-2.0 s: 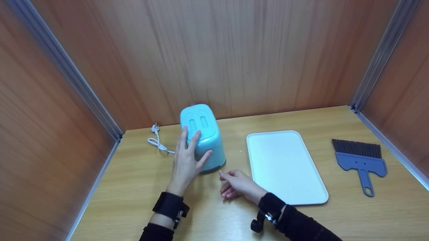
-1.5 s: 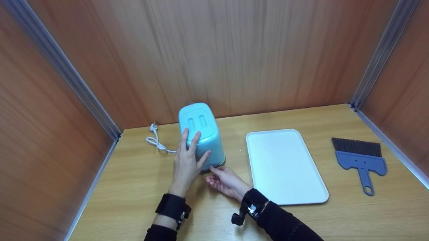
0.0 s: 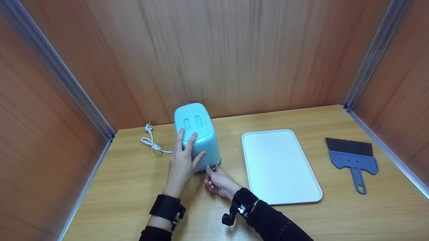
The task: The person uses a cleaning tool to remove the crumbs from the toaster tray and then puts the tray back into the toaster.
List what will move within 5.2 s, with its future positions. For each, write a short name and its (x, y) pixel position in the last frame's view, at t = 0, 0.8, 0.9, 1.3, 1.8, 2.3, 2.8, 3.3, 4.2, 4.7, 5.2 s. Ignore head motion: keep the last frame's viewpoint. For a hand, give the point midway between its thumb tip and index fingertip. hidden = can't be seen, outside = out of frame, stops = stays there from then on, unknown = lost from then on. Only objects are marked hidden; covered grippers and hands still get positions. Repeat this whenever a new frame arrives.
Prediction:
right hand: (204, 168) (204, 169) (204, 170) (203, 171) (204, 173) (204, 172) (203, 175) (203, 174) (203, 176) (204, 178) (204, 181)

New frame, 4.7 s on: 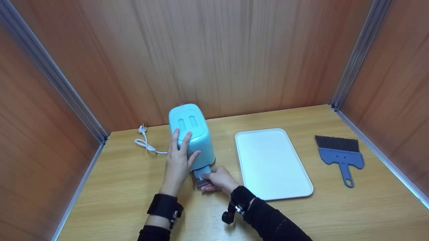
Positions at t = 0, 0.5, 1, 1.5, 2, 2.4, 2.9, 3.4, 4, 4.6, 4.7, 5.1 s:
metal crumb tray with gray handle: (201, 176) (201, 177) (202, 178) (204, 180) (205, 182) (206, 182) (207, 184) (208, 187) (211, 191) (215, 192) (216, 191) (220, 187)
right hand: (199, 177) (199, 180) (200, 184) (202, 186) (204, 189) (205, 190) (206, 195) (208, 198) (213, 205) (217, 206) (218, 206) (222, 201)

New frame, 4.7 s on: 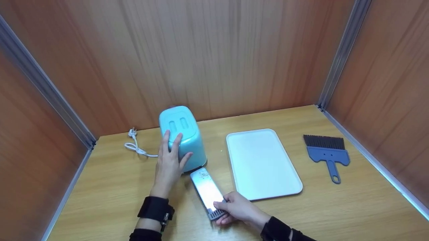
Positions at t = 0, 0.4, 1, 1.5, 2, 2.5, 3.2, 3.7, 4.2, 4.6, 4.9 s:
metal crumb tray with gray handle: (208, 192) (212, 188) (222, 174) (230, 163) (231, 158) (230, 156) (231, 156) (233, 157) (236, 156) stops
left hand: (184, 143) (184, 143) (186, 145) (199, 155) (222, 166) (229, 168) (230, 166) (230, 169) (231, 168) (229, 165) (228, 166)
right hand: (210, 207) (214, 202) (223, 187) (229, 176) (230, 171) (229, 171) (231, 166) (235, 164) (234, 165) (241, 166) (264, 157)

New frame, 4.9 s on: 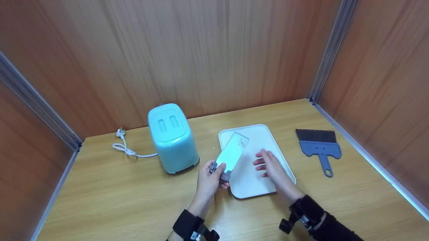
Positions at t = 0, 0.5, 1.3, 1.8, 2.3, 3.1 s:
right hand: (257, 154) (298, 148) (324, 162) (328, 166) (330, 166) (330, 157)

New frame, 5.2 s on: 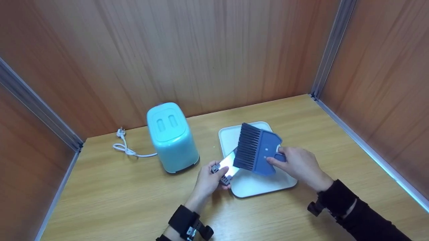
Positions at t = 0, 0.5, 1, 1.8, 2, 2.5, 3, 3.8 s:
blue hand brush: (261, 151) (268, 147) (274, 146) (283, 141) (285, 138) (268, 142) (270, 144) (280, 144)
right hand: (272, 162) (276, 158) (283, 155) (292, 151) (294, 150) (278, 157) (279, 158) (288, 154)

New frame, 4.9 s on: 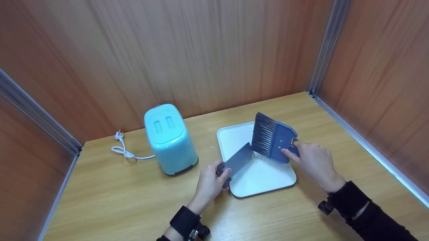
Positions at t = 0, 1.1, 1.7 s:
blue hand brush: (277, 141) (270, 147) (262, 149)
right hand: (286, 152) (280, 161) (272, 163)

